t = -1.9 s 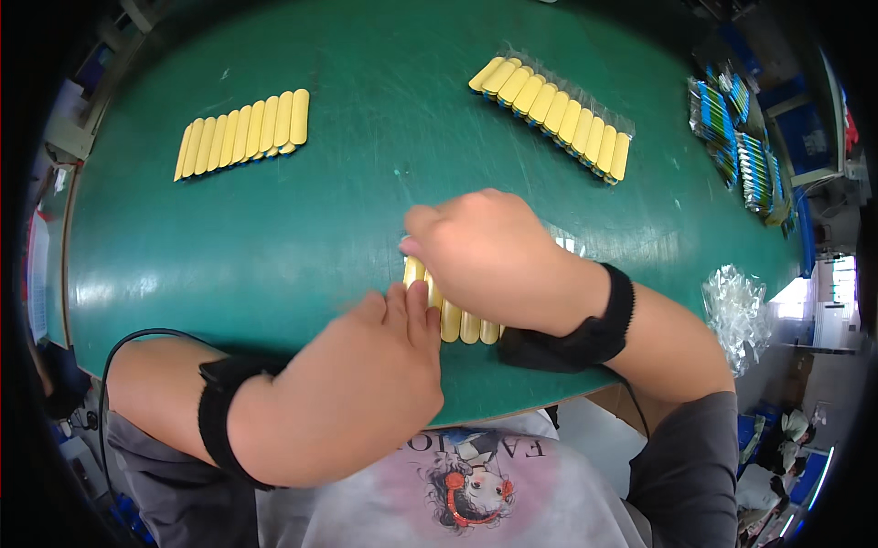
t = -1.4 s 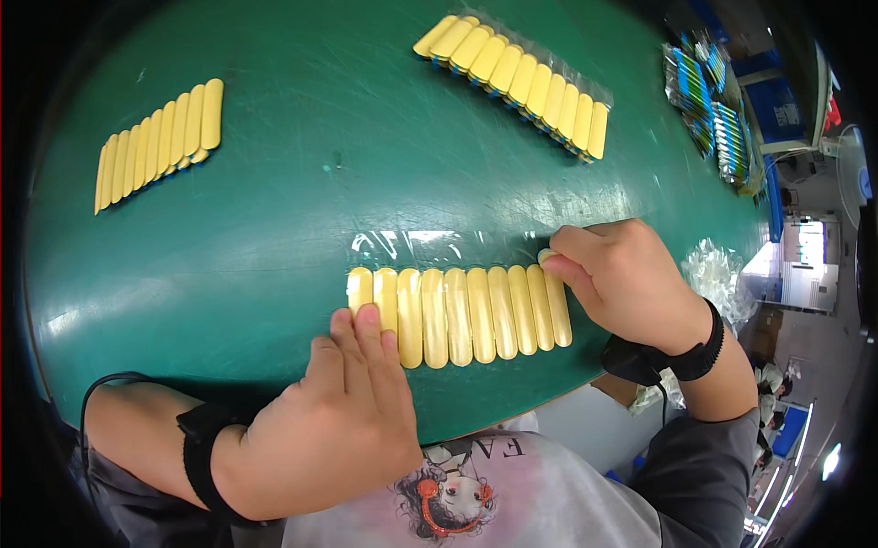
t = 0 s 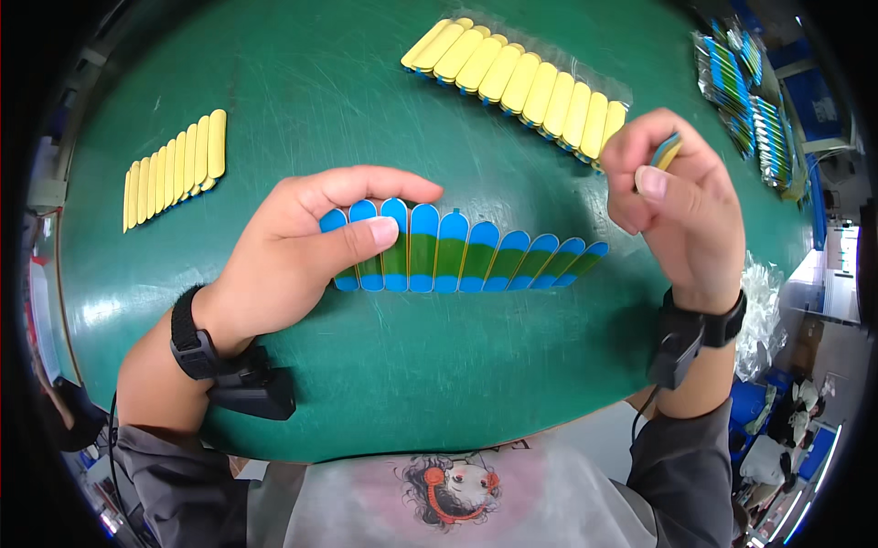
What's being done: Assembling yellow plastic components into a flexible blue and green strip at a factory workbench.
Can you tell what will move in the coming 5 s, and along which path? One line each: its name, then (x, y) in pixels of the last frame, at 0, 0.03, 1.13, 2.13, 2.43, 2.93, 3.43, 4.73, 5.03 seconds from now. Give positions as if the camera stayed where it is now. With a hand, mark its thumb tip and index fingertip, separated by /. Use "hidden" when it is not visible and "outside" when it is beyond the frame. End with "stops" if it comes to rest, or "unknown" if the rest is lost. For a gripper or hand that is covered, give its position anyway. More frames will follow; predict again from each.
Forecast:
small bundle of yellow and blue sticks: (665, 152) (653, 159) (576, 192) (576, 192) (663, 211) (630, 329) hidden (189, 386) (195, 380)
yellow-backed blue and green strip: (453, 252) (452, 251) (443, 270) (443, 262) (449, 253) (462, 273) (187, 177) (171, 326) (178, 324)
left hand: (395, 239)/(426, 203) (394, 231)/(423, 199) (395, 247)/(418, 203) (384, 243)/(407, 200) (385, 298)/(419, 216) (390, 271)/(390, 255) (127, 218)/(165, 216) (185, 379)/(171, 368) (197, 385)/(179, 376)
right hand: (643, 187)/(623, 161) (629, 189)/(609, 160) (529, 219)/(524, 212) (522, 225)/(513, 192) (585, 203)/(601, 182) (581, 290)/(592, 280) outside (190, 376)/(163, 346) (196, 379)/(175, 353)

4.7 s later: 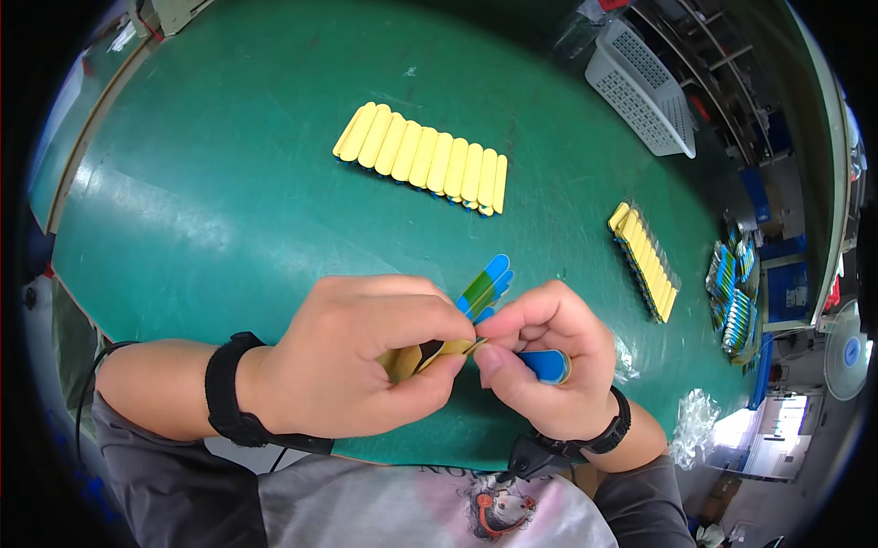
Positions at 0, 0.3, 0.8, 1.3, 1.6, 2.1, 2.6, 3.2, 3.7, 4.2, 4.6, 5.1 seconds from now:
small bundle of yellow and blue sticks: (543, 366) (547, 362) (548, 367) (546, 362) (562, 370) (540, 393) (574, 290) (699, 396) (653, 356) (510, 141) (572, 232) (546, 341)
yellow-backed blue and green strip: (473, 308) (473, 309) (460, 298) (456, 301) (470, 300) (480, 298) (466, 296) (378, 295) (535, 435) (434, 139) (438, 156) (438, 156)
clear plastic film scrap: hidden hidden hidden hidden hidden hidden (516, 275) (685, 401) hidden hidden hidden hidden
left hand: (447, 360)/(462, 346) (441, 369)/(453, 355) (440, 376)/(458, 366) (441, 381)/(463, 369) (445, 365)/(458, 351) (439, 356)/(458, 345) (451, 349)/(441, 339) (348, 333)/(359, 302) (515, 446)/(517, 424) (402, 104)/(398, 89) (370, 174)/(424, 99) (350, 175)/(419, 91)
right hand: (477, 360)/(488, 324) (477, 364)/(490, 335) (479, 375)/(498, 357) (487, 376)/(505, 368) (505, 339)/(521, 309) (488, 355)/(496, 344) (540, 275)/(549, 273) (699, 398)/(698, 397) (618, 416)/(600, 306) (484, 150)/(500, 138) (544, 246)/(552, 221) (549, 347)/(560, 340)

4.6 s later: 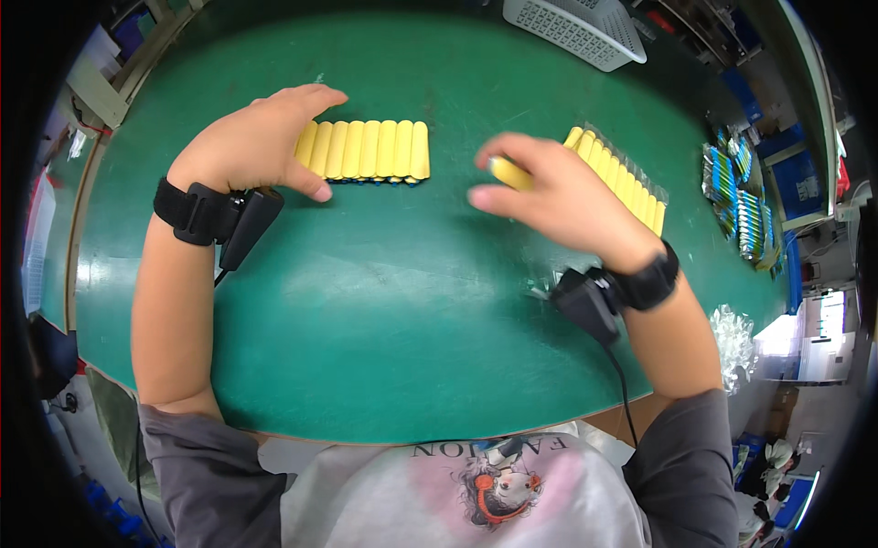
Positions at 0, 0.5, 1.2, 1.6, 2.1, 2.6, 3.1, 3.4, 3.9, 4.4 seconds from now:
small bundle of yellow and blue sticks: (510, 173) (525, 290) (539, 297) (700, 331) (699, 347) (728, 362) (670, 317) (668, 275) (659, 210) hidden
yellow-backed blue and green strip: (621, 178) (621, 178) (621, 178) (621, 178) (621, 178) (607, 178) (605, 124) (626, 33) (571, 347) (547, 356)
yellow-backed blue and green strip: hidden hidden hidden hidden hidden hidden (580, 158) (592, 156) (614, 169) (620, 175)
clear plastic film: (549, 288) (577, 281) (603, 288) (659, 306) hidden hidden hidden hidden hidden hidden
left hand: (309, 183)/(334, 100) (293, 190)/(330, 95) (507, 282)/(526, 274) (547, 335)/(576, 312) (595, 202)/(626, 171) (588, 170)/(598, 146) (603, 114)/(576, 116) (633, 22)/(603, 17) (530, 401)/(564, 358) (529, 423)/(555, 370)
right hand: (482, 195)/(489, 168) (529, 295)/(541, 285) (544, 317)/(560, 297) (689, 317)/(691, 318) (707, 350)/(712, 351) (712, 364)/(730, 350) (672, 331)/(667, 316) (621, 224)/(617, 222) (664, 219)/(659, 203) (558, 313)/(558, 306)

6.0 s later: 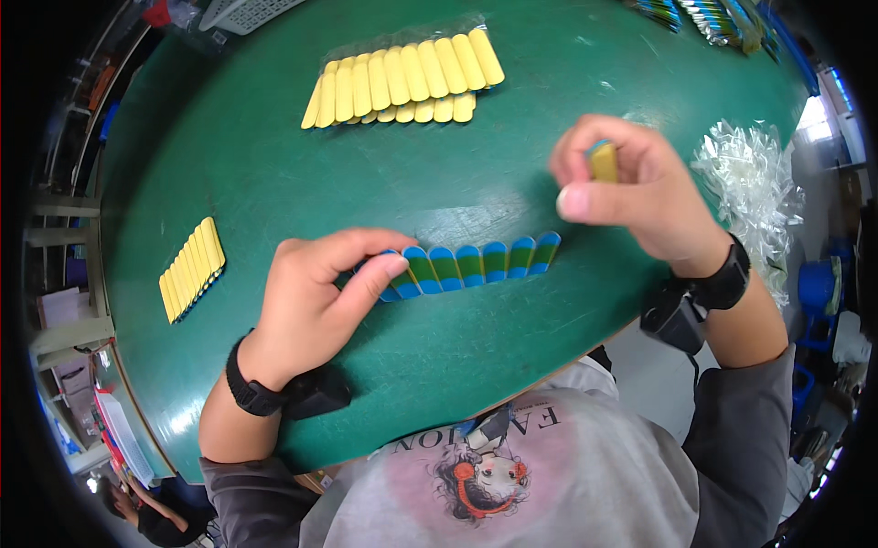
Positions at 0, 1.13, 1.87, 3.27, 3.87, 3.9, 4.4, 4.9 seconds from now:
small bundle of yellow and blue sticks: (602, 162) (519, 204) hidden (200, 207) (361, 305) (359, 304) (332, 289) (553, 211)
yellow-backed blue and green strip: (464, 267) (450, 282) (448, 253) (199, 264) stops
yellow-backed blue and green strip: (401, 75) (401, 75) (401, 75) (401, 75) (401, 75) (401, 75) (401, 75) (421, 73)
clear plastic film: (473, 222) (473, 222) (473, 222) (473, 222) (473, 222) (473, 222) (364, 273) (701, 218)
left hand: (399, 266)/(409, 249) (388, 243)/(396, 255) (391, 301)/(399, 271) (167, 272)/(161, 259) (202, 299)/(173, 231) (203, 300)/(173, 232) (166, 279)/(151, 196) (357, 144)/(367, 75)
right hand: (549, 199)/(571, 187) (483, 239)/(487, 235) (534, 275)/(539, 250) (206, 216)/(211, 208) (374, 303)/(380, 274) (379, 294)/(384, 269) (361, 309)/(358, 286) (784, 231)/(780, 246)

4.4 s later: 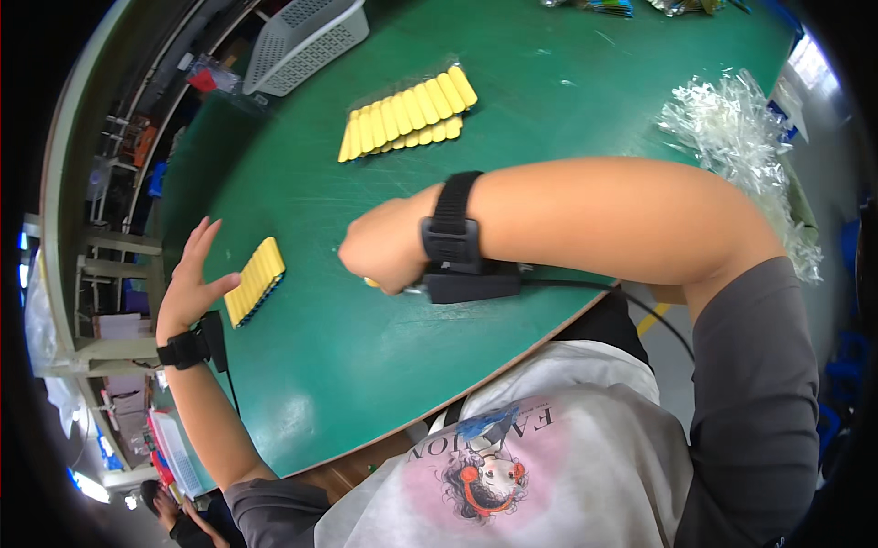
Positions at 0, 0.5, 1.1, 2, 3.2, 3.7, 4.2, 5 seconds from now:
small bundle of yellow and blue sticks: (370, 281) (537, 193) (698, 119) hidden hidden hidden (426, 195) (401, 223)
yellow-backed blue and green strip: (412, 108) (419, 109) (262, 74) (265, 247) (445, 342) (465, 288) (426, 305) (390, 306)
yellow-backed blue and green strip: hidden hidden (344, 98) (388, 237) (377, 240) stops
clear plastic film: (409, 288) (719, 180) hidden hidden hidden hidden hidden hidden
left hand: (233, 288)/(220, 222) (381, 169)/(380, 117) (251, 92)/(263, 89) (225, 233)/(237, 209) (432, 414)/(437, 376) (432, 439)/(435, 403) (381, 372)/(383, 324) (344, 316)/(363, 291)
right hand: (395, 296)/(392, 279) (766, 157)/(767, 174) (676, 134)/(694, 123) (414, 292)/(402, 281) (449, 295)/(445, 286) (394, 390)/(380, 377) (421, 218)/(414, 211) (386, 249)/(386, 244)

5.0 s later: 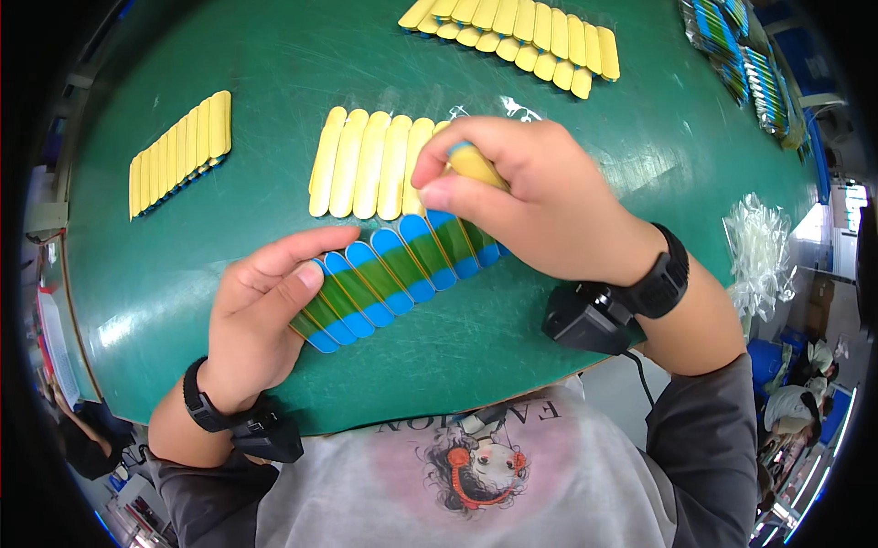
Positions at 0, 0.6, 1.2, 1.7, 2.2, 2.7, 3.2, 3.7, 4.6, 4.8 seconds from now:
small bundle of yellow and blue sticks: (473, 164) (485, 170) (485, 177) (469, 182) (508, 202) (481, 246) (459, 282) (459, 286) (505, 154) (521, 105)
yellow-backed blue and green strip: (391, 271) (408, 282) (406, 286) (404, 283) (409, 284) (451, 343) (445, 348) (445, 348) (445, 348) (429, 292)
left hand: (315, 267)/(352, 231) (328, 273)/(360, 244) (318, 281)/(347, 256) (322, 288)/(352, 255) (322, 289)/(345, 271) (402, 415)/(430, 393) (407, 415)/(432, 394) (406, 412)/(432, 390) (398, 406)/(424, 386) (363, 374)/(395, 330)
right hand: (432, 191)/(431, 181) (442, 209)/(452, 206) (445, 200)/(456, 197) (436, 197)/(447, 190) (468, 247)/(466, 226) (550, 308)/(536, 291) (493, 291)/(512, 272) (501, 292)/(517, 279) (486, 294)/(483, 276) (521, 145)/(479, 109)

